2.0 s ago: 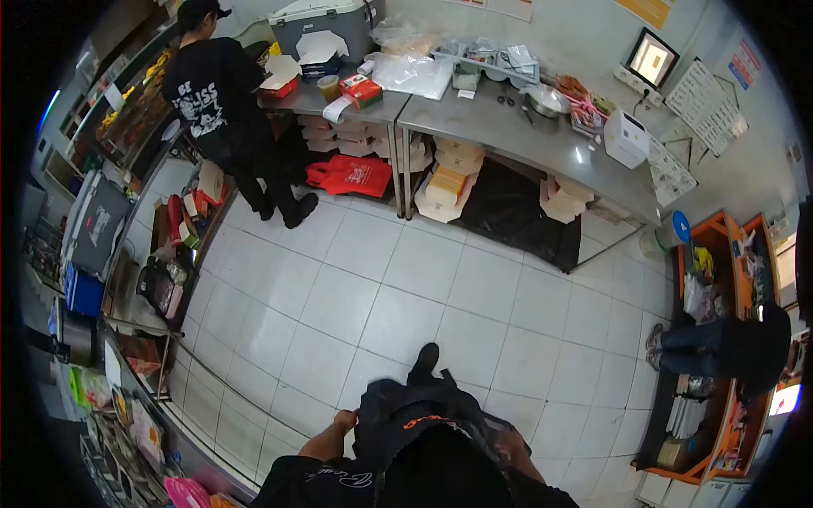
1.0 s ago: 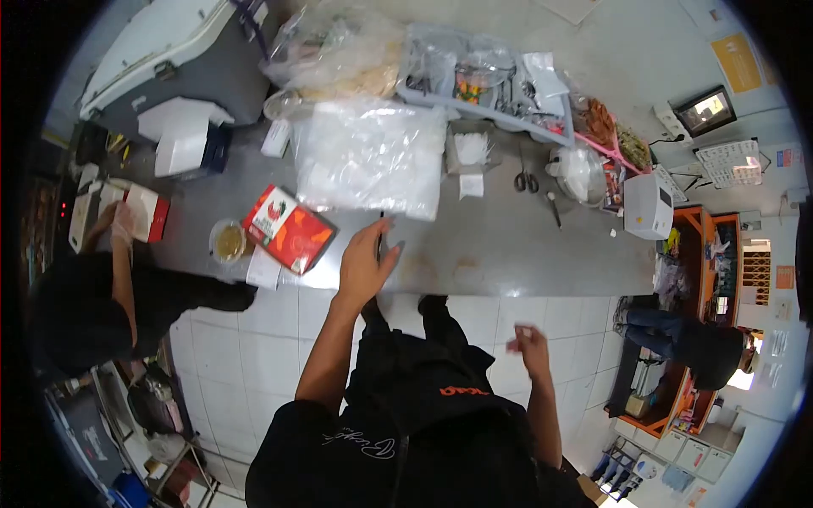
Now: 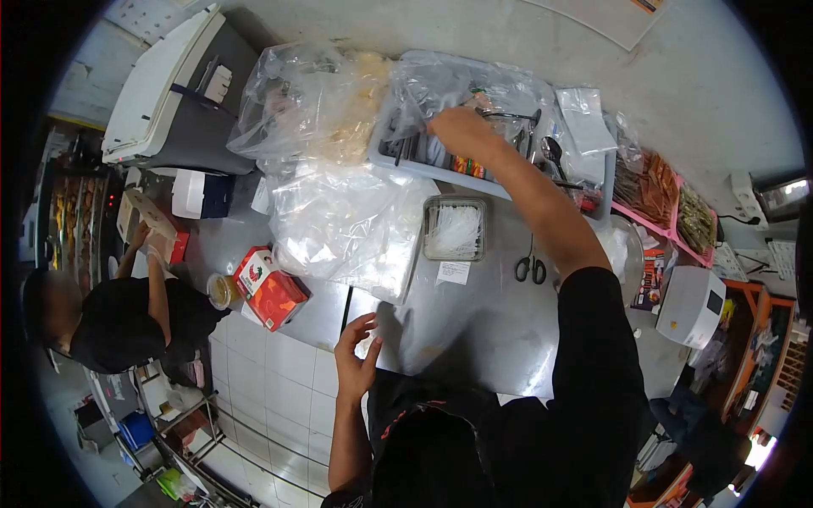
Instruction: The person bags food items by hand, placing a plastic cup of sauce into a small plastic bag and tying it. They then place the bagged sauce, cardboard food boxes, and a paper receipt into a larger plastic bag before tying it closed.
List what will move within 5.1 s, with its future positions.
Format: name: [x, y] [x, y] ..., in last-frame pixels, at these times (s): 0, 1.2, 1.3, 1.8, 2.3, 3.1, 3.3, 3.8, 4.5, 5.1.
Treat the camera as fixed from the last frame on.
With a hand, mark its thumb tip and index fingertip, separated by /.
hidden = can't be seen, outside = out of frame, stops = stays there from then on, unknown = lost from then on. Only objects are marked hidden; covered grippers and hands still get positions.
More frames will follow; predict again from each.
small clear plastic bag: [442, 112] [375, 284] [386, 278] [359, 327] [367, 342] [372, 348] [378, 350] [351, 361] [263, 372] [249, 363]
left hand: [380, 337]/[373, 316] [398, 338]/[348, 263] [390, 331]/[374, 298] [348, 329]/[338, 323] [354, 324]/[347, 313] [356, 334]/[357, 330] [355, 336]/[356, 335] [336, 347]/[328, 346] [251, 379]/[249, 378] [245, 381]/[239, 366]
right hand: [440, 133]/[439, 135] [396, 220]/[383, 220] [409, 208]/[396, 208] [353, 313]/[361, 283] [364, 316]/[362, 313] [366, 315]/[367, 313] [372, 307]/[376, 307] [345, 353]/[350, 350] [280, 366]/[265, 365] [257, 355]/[255, 345]

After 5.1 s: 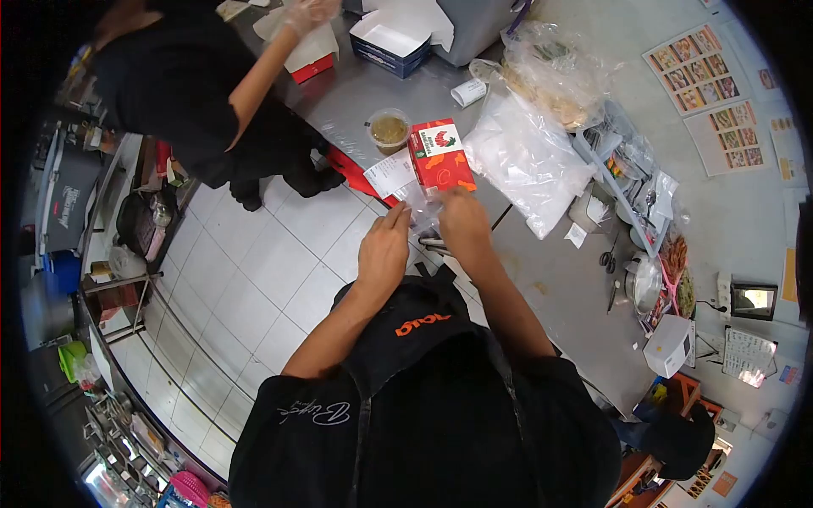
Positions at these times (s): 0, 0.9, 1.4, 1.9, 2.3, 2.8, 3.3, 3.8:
plastic cup of yellow-green sauce: [389, 131] [389, 131] [388, 129] [436, 128] [570, 231] [606, 288] [593, 288] [579, 294]
small clear plastic bag: [422, 212] [378, 202] [354, 171] [381, 167] [541, 238] [600, 298] [609, 291] [595, 289]
left hand: [402, 231]/[406, 209] [354, 214]/[362, 198] [350, 201]/[345, 170] [373, 195]/[358, 158] [543, 258]/[556, 212] [596, 301]/[615, 275] [607, 294]/[624, 281] [589, 291]/[596, 283]
right hand: [443, 208]/[438, 199] [398, 200]/[397, 191] [385, 140]/[391, 107] [440, 144]/[443, 91] [589, 262]/[607, 209] [615, 311]/[636, 284] [597, 299]/[616, 288] [589, 300]/[599, 296]

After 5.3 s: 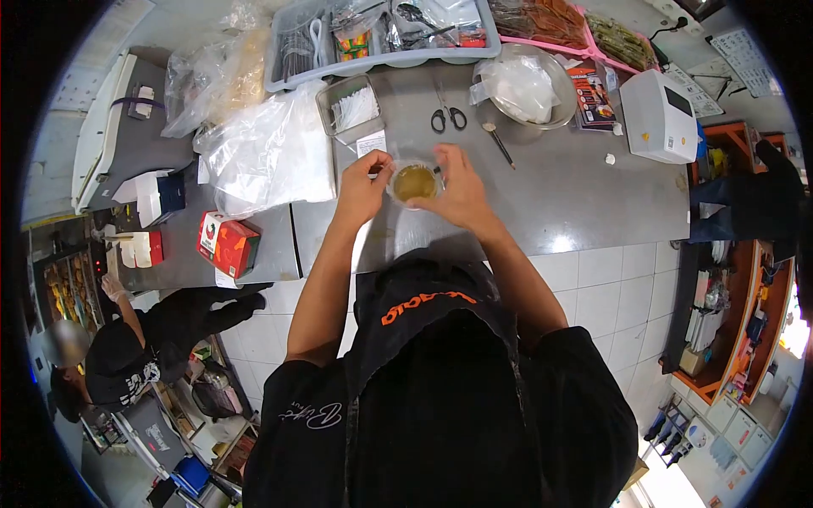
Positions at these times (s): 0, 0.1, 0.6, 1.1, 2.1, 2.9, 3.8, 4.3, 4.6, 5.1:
plastic cup of yellow-green sauce: [414, 184] [410, 185] [399, 171] [398, 171] [408, 172] [396, 159] [359, 174] [358, 158] [361, 162] [355, 150]
small clear plastic bag: [412, 188] [407, 186] [393, 174] [394, 173] [403, 172] [393, 160] [362, 174] [360, 161] [361, 162] [355, 150]
left hand: [391, 164]/[390, 164] [395, 164]/[393, 165] [383, 156]/[385, 158] [385, 153]/[379, 152] [390, 146]/[384, 151] [413, 174]/[396, 118] [369, 186]/[356, 146] [368, 174]/[353, 132] [368, 178]/[353, 149] [362, 169]/[355, 141]
right hand: [421, 194]/[437, 161] [403, 199]/[417, 153] [388, 193]/[396, 142] [398, 195]/[407, 143] [407, 193]/[420, 144] [396, 169]/[402, 171] [382, 170]/[367, 158] [373, 163]/[375, 142] [386, 160]/[387, 150] [382, 162]/[382, 159]

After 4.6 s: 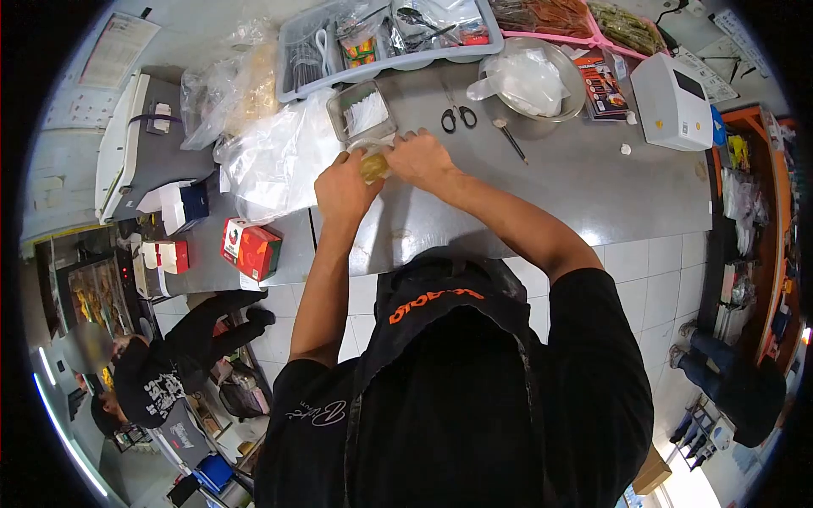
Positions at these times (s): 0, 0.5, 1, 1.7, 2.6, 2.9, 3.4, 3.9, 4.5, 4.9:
plastic cup of yellow-green sauce: [372, 165] [365, 154] [382, 155] [389, 147] [416, 231] [396, 200] [407, 174] [396, 176] [421, 172] [404, 161]
small clear plastic bag: [372, 165] [365, 154] [382, 155] [389, 150] [414, 225] [396, 203] [399, 171] [397, 175] [423, 167] [408, 158]
left hand: [379, 180]/[363, 153] [372, 172]/[364, 145] [378, 173]/[379, 139] [386, 166]/[383, 139] [395, 196]/[389, 181] [382, 182]/[382, 186] [349, 155]/[362, 153] [349, 148]/[367, 135] [382, 167]/[387, 152] [404, 166]/[384, 134]
right hand: [397, 162]/[397, 152] [391, 164]/[391, 161] [399, 165]/[398, 156] [405, 193]/[406, 176] [407, 210]/[411, 199] [403, 218]/[402, 209] [423, 160]/[419, 160] [426, 177]/[424, 164] [425, 142]/[427, 137] [436, 144]/[423, 138]

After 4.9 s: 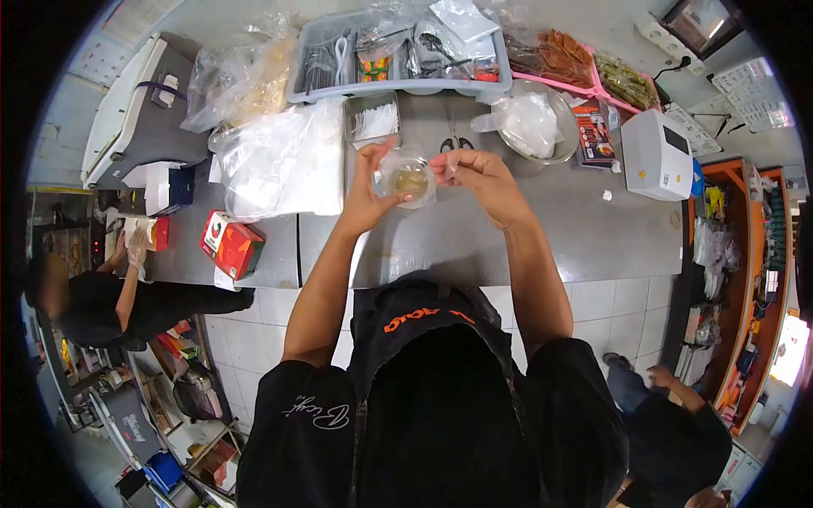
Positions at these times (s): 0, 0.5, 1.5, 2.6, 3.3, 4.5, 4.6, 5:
plastic cup of yellow-green sauce: [408, 182] [414, 183] [403, 197] [439, 177] [442, 121] stops
small clear plastic bag: [410, 179] [414, 181] [408, 197] [442, 171] [444, 128] stops
large clear plastic bag: hidden hidden hidden hidden hidden [203, 144] [205, 160] [224, 220]
left hand: [408, 186]/[395, 152] [410, 172]/[413, 166] [395, 177]/[395, 157] [416, 156]/[414, 165] [262, 249]/[253, 247] [239, 215]/[239, 207] [222, 214]/[244, 190] [165, 228]/[206, 184]
right hand: [445, 171]/[434, 163] [408, 176]/[400, 175] [413, 182]/[402, 188] [451, 120]/[446, 129] [434, 133]/[454, 112] [206, 148]/[212, 140] [197, 137]/[204, 135] [237, 143]/[242, 120]

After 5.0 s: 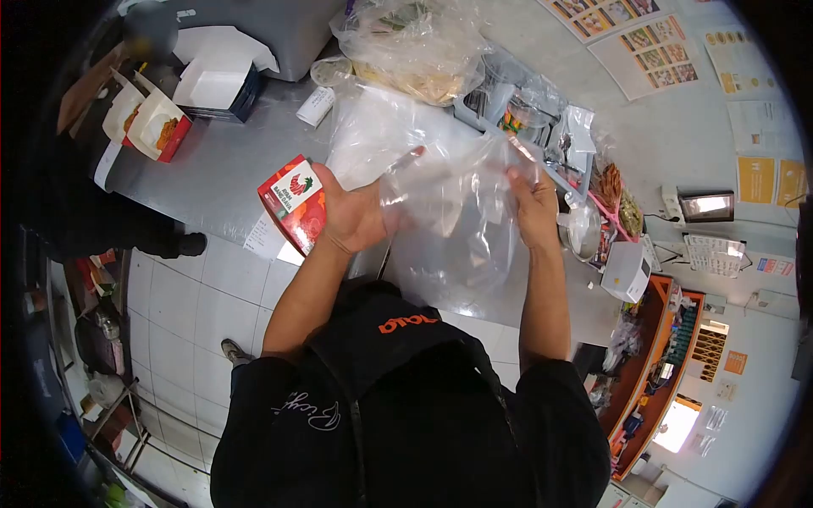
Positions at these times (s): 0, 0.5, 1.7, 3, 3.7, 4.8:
large clear plastic bag: [457, 226] [462, 224] [438, 262] [405, 241] [478, 294] [535, 299]
left hand: [314, 164]/[433, 163] [410, 252]/[423, 217] [434, 238]/[436, 226] [373, 218]/[373, 172] [419, 287]/[453, 224] [512, 311]/[515, 264]
right hand: [514, 168]/[513, 142] [510, 196]/[498, 184] [467, 240]/[469, 239] [416, 278]/[427, 248] [559, 306]/[538, 291] [613, 224]/[614, 221]

